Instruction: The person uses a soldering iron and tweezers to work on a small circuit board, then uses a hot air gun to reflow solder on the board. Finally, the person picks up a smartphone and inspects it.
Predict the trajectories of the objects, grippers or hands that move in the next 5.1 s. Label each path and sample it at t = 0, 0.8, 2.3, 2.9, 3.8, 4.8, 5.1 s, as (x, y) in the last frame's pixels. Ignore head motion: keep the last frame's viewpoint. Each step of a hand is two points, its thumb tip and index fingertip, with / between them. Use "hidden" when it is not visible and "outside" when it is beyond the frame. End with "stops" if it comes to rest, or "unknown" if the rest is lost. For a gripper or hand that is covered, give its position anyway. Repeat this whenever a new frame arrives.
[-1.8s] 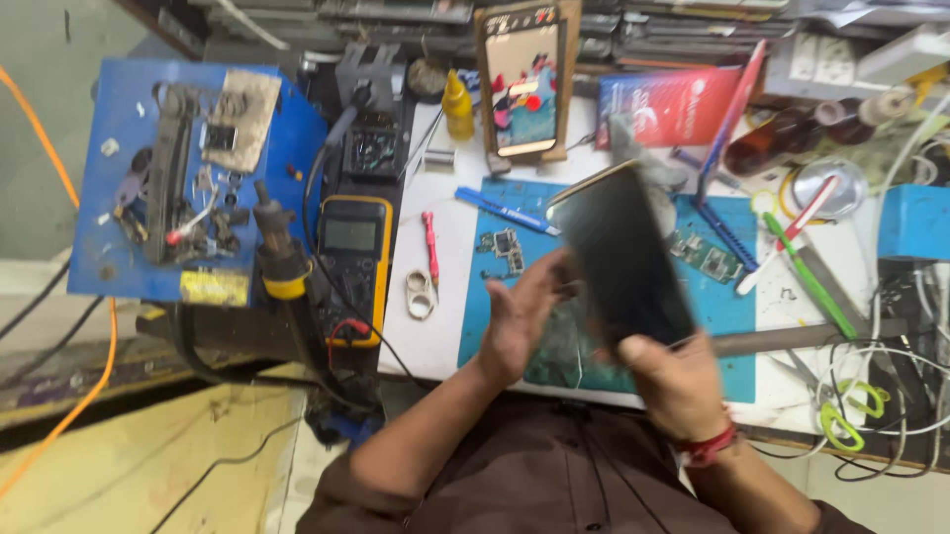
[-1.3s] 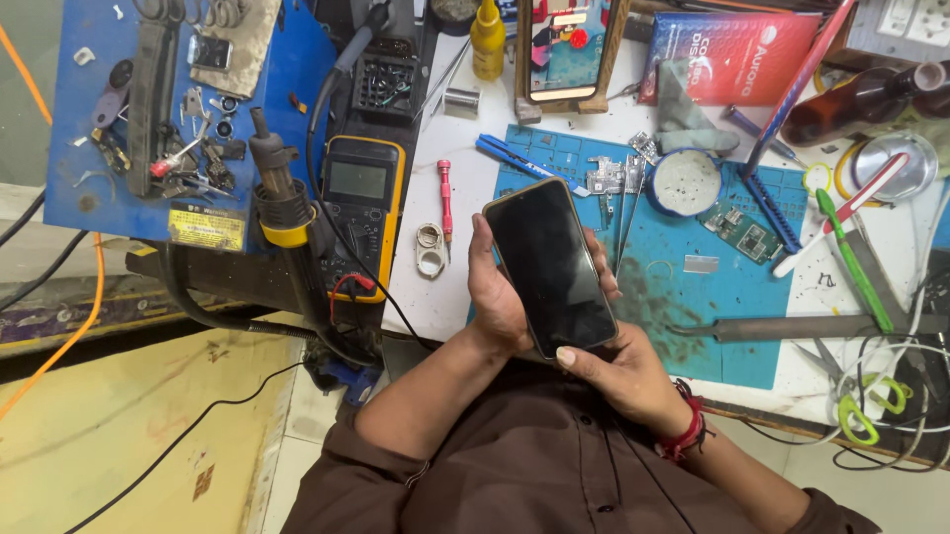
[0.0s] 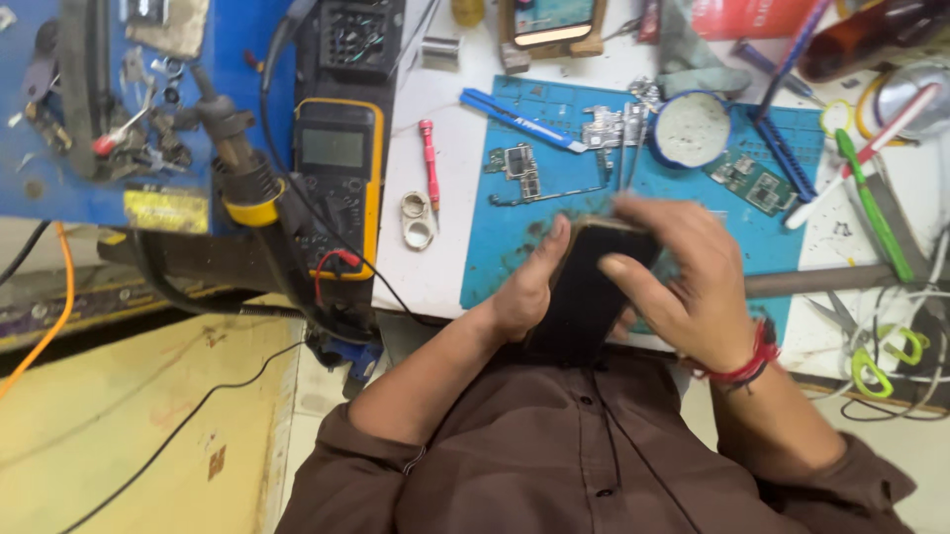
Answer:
black smartphone: (591, 289) (645, 331) (630, 265) (609, 293) (613, 292) (621, 269) (622, 268)
clear phone case with paper insert: (591, 289) (645, 331) (630, 265) (609, 293) (613, 292) (621, 269) (622, 268)
left hand: (548, 213)/(633, 250) (653, 396)/(664, 368) (614, 325)/(626, 206) (588, 343)/(615, 244) (593, 338)/(624, 235) (545, 206)/(534, 263) (537, 205)/(525, 259)
right hand: (613, 258)/(626, 213) (653, 268)/(682, 299) (705, 265)/(706, 240) (653, 325)/(684, 311) (663, 319)/(682, 319) (693, 326)/(699, 343) (687, 328)/(699, 342)

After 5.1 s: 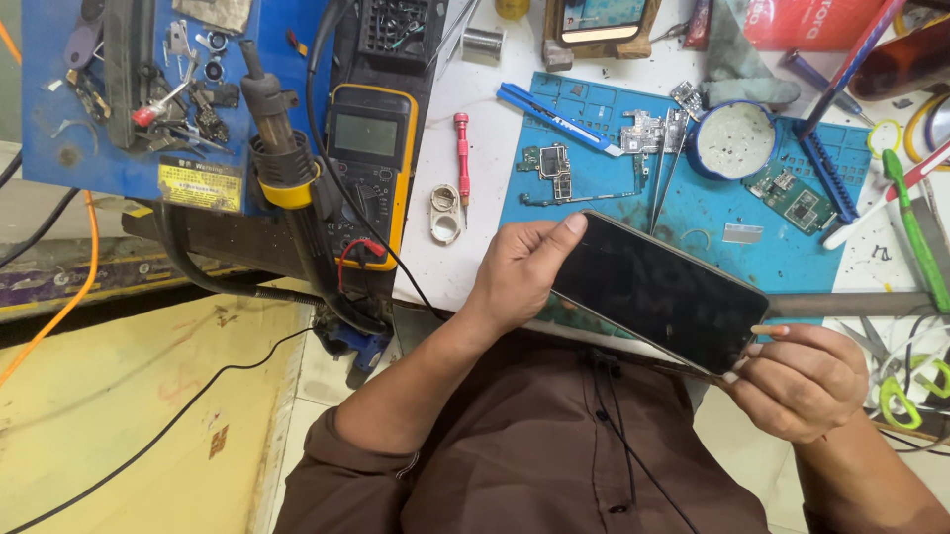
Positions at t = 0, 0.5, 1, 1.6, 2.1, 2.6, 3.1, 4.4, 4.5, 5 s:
black smartphone: (658, 292) (655, 289) (627, 297) (620, 291) (634, 294) (650, 291) (563, 240) (545, 240) stops
clear phone case with paper insert: (658, 292) (655, 290) (638, 296) (625, 292) (638, 298) (685, 320) (649, 339) (896, 232) (893, 232) (905, 218)
left hand: (576, 221)/(558, 274) (527, 208)/(587, 262) (640, 342)/(685, 255) (635, 321)/(663, 252) (662, 339)/(672, 252) (666, 323)/(681, 269) (519, 167)/(617, 175) (447, 171)/(579, 166) stops
right hand: (718, 358)/(731, 375) (719, 354)/(733, 370) (704, 353)/(697, 356) (690, 333)/(699, 337) (689, 339)/(696, 347) (674, 335)/(694, 320) (695, 378)/(700, 355) (843, 291)/(889, 259) (843, 300)/(898, 259) (755, 294)/(781, 278)

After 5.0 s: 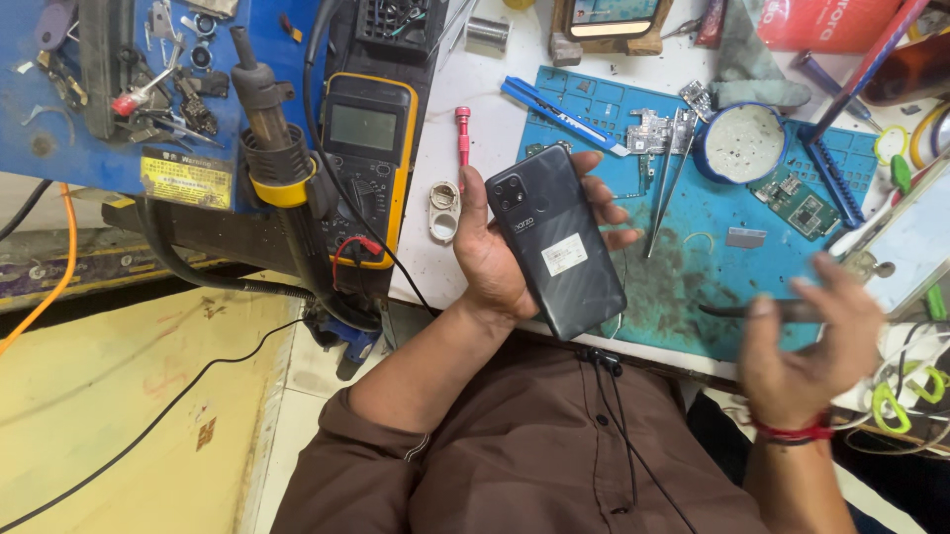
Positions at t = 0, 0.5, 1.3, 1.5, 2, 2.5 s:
black smartphone: (555, 242) (621, 252) (613, 254) (607, 255) (594, 260) (595, 259)
left hand: (455, 170)/(588, 165) (579, 214)/(589, 191) (596, 218)/(602, 194) (506, 194)/(633, 208) (500, 191)/(643, 238) (506, 191)/(640, 245)
right hand: (763, 296)/(791, 281) (633, 303)/(645, 278) (639, 310)/(635, 276) (635, 314)/(626, 282) (621, 326)/(607, 294) (640, 328)/(612, 284)

